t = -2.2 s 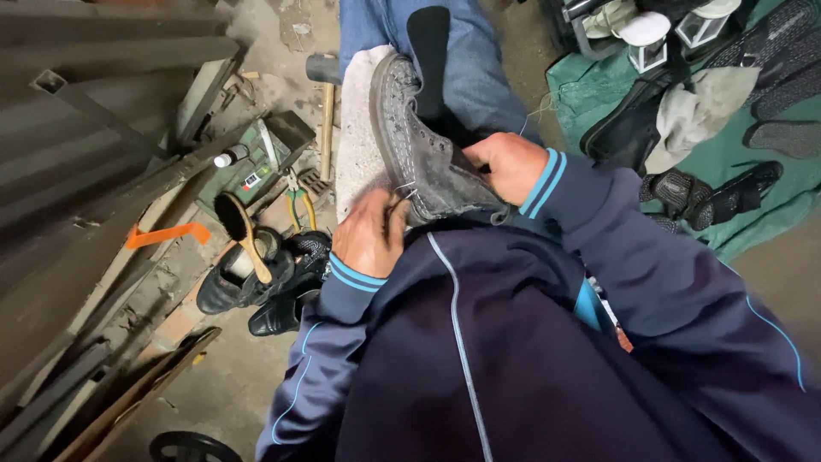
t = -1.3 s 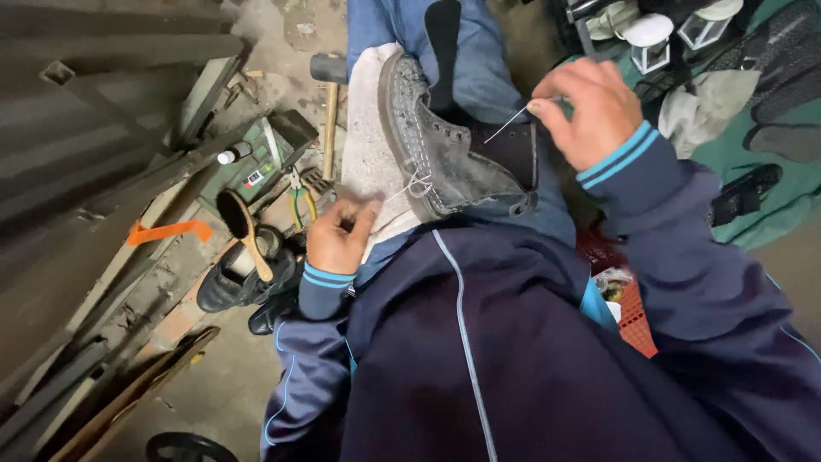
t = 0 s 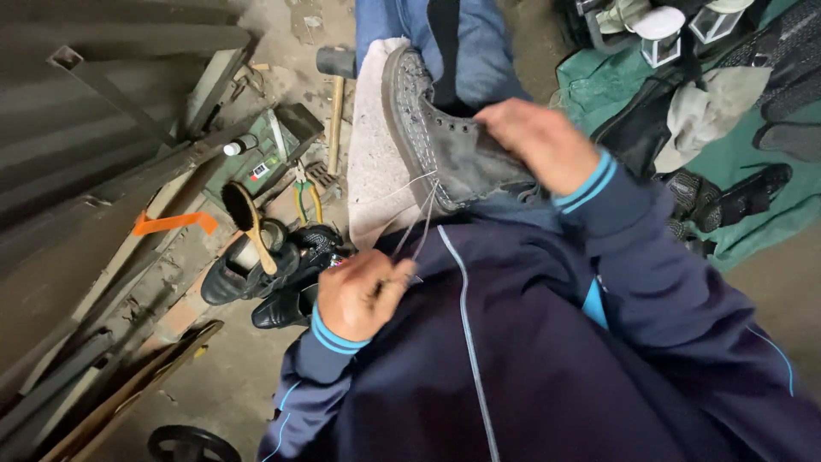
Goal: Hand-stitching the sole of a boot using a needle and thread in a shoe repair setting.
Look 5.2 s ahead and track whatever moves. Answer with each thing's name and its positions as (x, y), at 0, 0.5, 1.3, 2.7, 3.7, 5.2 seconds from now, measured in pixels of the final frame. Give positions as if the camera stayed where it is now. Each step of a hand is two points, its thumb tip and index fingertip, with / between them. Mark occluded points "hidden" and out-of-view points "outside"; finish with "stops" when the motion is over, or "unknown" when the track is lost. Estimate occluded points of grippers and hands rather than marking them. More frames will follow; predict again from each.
stitching awl needle: (391, 280) (369, 221) (390, 216) (395, 209) (438, 224) (422, 211)
white stitching thread: (422, 216) (405, 197) (414, 191) (416, 186) (445, 191) (511, 117)
left hand: (411, 265)/(385, 289) (374, 221)/(357, 202) (399, 214)/(378, 196) (408, 207)/(402, 183) (420, 220)/(439, 190) (407, 226)/(429, 196)
right hand: (498, 123)/(480, 119) (511, 156)/(486, 143) (513, 162)/(498, 160) (512, 152)/(511, 147) (543, 121)/(548, 144) (460, 181)/(451, 148)

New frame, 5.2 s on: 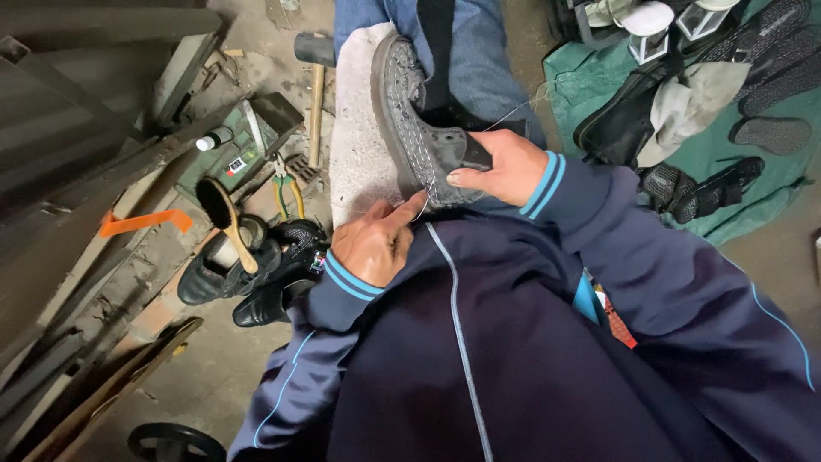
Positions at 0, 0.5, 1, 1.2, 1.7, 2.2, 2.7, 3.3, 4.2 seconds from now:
worn dark grey leather boot: (426, 135) (422, 131) (418, 133) (423, 140) (413, 148) (424, 146) (424, 146) (423, 145) (432, 147)
stitching awl needle: (418, 209) (429, 198) (419, 200) (406, 199) (394, 202) stops
white stitching thread: (513, 112) (513, 112) (513, 112) (513, 112) (527, 102) (533, 114) (476, 161) (532, 122) (405, 196)
left hand: (402, 224)/(425, 194) (422, 218)/(436, 183) (407, 216)/(428, 187) (394, 212)/(413, 193) (382, 207)/(402, 189) (384, 209)/(405, 194) (389, 207)/(405, 192) (392, 207)/(411, 190) (391, 210)/(395, 201)
right hand: (456, 178)/(448, 144) (459, 165)/(446, 160) (444, 169)/(441, 154) (449, 193)/(444, 162) (467, 157)/(445, 151) (464, 176)/(470, 176) (501, 151)/(498, 160) (457, 176)/(448, 169) (477, 180)/(483, 186)

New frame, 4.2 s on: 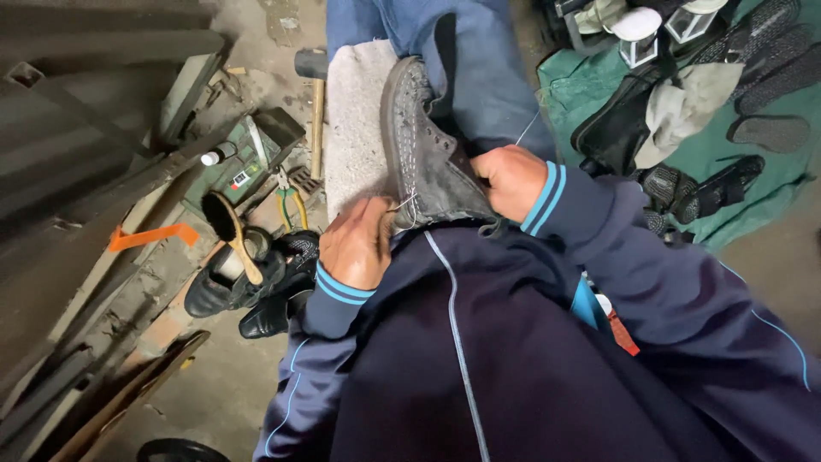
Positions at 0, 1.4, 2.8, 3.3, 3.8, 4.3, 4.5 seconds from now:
stitching awl needle: (394, 209) (347, 224) (393, 226) (322, 266) (143, 271) (408, 229) (417, 238)
white stitching thread: (405, 201) (399, 179) (403, 202) (384, 208) (312, 210) (397, 203) (389, 195)
left hand: (391, 215)/(395, 207) (369, 212)/(365, 201) (392, 225)/(392, 218) (341, 268)/(341, 282) (157, 243)/(149, 241) (399, 226)/(405, 211) (407, 225)/(419, 203)
right hand: (476, 185)/(481, 190) (494, 133)/(488, 127) (460, 181)/(472, 164) (494, 135)/(489, 138) (499, 163)/(476, 149) (504, 162)/(517, 164) (497, 131)/(528, 153)

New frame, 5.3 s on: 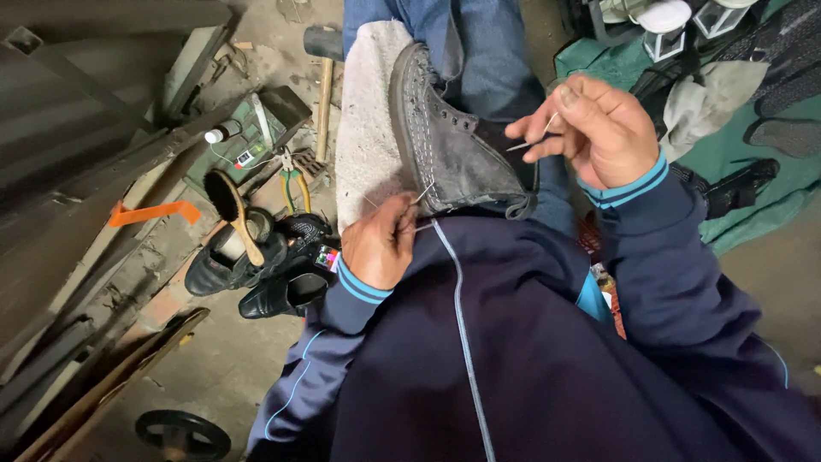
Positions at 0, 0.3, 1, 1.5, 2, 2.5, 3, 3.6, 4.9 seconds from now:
worn dark grey leather boot: (446, 144) (447, 147) (457, 142) (446, 128) (437, 123) (436, 124) (434, 126) (433, 126) (444, 140)
stitching awl needle: (418, 228) (448, 240) (415, 192) (417, 185) (420, 190) (419, 198) (428, 198) hidden (411, 200)
white stitching thread: (423, 193) (521, 159) (429, 196) (534, 120) (534, 120) (534, 120) (534, 120) (534, 120) (544, 79)
left hand: (408, 218)/(411, 197) (428, 237)/(444, 201) (404, 227)/(409, 191) (401, 217)/(410, 189) (401, 224)/(417, 199) (398, 227)/(418, 207) (405, 231)/(430, 200) (424, 213)/(442, 183) (397, 212)/(426, 189)
right hand: (567, 95)/(561, 119) (551, 98)/(554, 120) (515, 176)/(514, 128) (469, 161)/(464, 137) (471, 174)/(463, 151) (473, 183)/(463, 164) (456, 187)/(458, 172) (449, 173)/(455, 168) (483, 174)/(478, 165)

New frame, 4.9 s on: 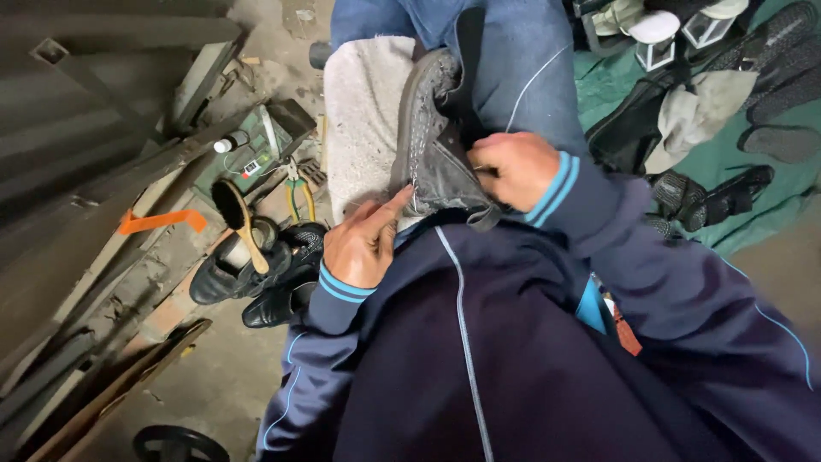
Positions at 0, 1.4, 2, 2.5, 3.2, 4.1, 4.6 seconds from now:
worn dark grey leather boot: (434, 144) (447, 153) (445, 151) (440, 152) (443, 154) (454, 155) (450, 145)
stitching awl needle: (403, 200) (423, 204) (422, 202) (403, 210) (409, 208) (390, 213) (402, 246)
white stitching thread: (529, 85) (539, 132) (534, 126) (528, 123) (533, 128) (410, 177) (422, 209)
left hand: (390, 212)/(416, 190) (407, 209)/(431, 198) (414, 215)/(435, 193) (402, 220)/(407, 204) (434, 204)/(388, 223) (401, 208)/(401, 196) (421, 248)/(404, 264)
right hand: (475, 176)/(470, 168) (461, 169)/(466, 176) (471, 167)/(483, 182) (478, 173)/(501, 193) (461, 186)/(488, 191) (507, 139)/(484, 137) (501, 164)/(514, 178)

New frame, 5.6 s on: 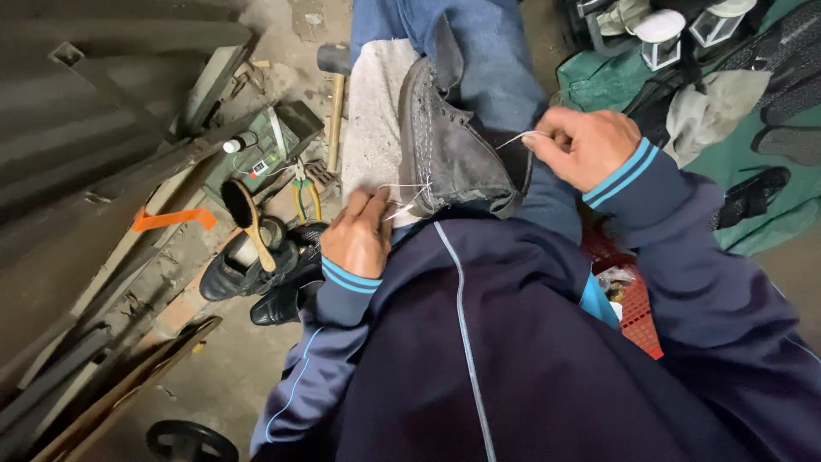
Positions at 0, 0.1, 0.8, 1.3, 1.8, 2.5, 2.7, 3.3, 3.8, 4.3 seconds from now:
worn dark grey leather boot: (449, 149) (449, 149) (449, 149) (449, 149) (449, 149) (445, 140) (444, 142) (429, 125) (424, 117) (421, 116)
stitching awl needle: (399, 212) (404, 212) (148, 309) (103, 307) (385, 214) (428, 219) (404, 205) (402, 186) stops
white stitching thread: (410, 190) (413, 192) (313, 228) (324, 202) (414, 187) (533, 176) (421, 190) (382, 174) stops
left hand: (394, 204)/(389, 193) (393, 209)/(393, 195) (201, 279)/(203, 275) (111, 271)/(84, 259) (396, 201)/(398, 194) (414, 209)/(432, 186) (410, 208)/(411, 185) (388, 219)/(397, 187) (391, 216)/(403, 189) (392, 216)/(410, 187)
right hand: (541, 142)/(548, 144) (534, 144)/(530, 122) (501, 157)/(512, 153) (507, 144)/(501, 126) (518, 142)/(534, 148) (557, 124)/(560, 146) (517, 128)/(514, 104) (447, 160)/(448, 131) (451, 175)/(447, 153) (445, 162)/(449, 156)

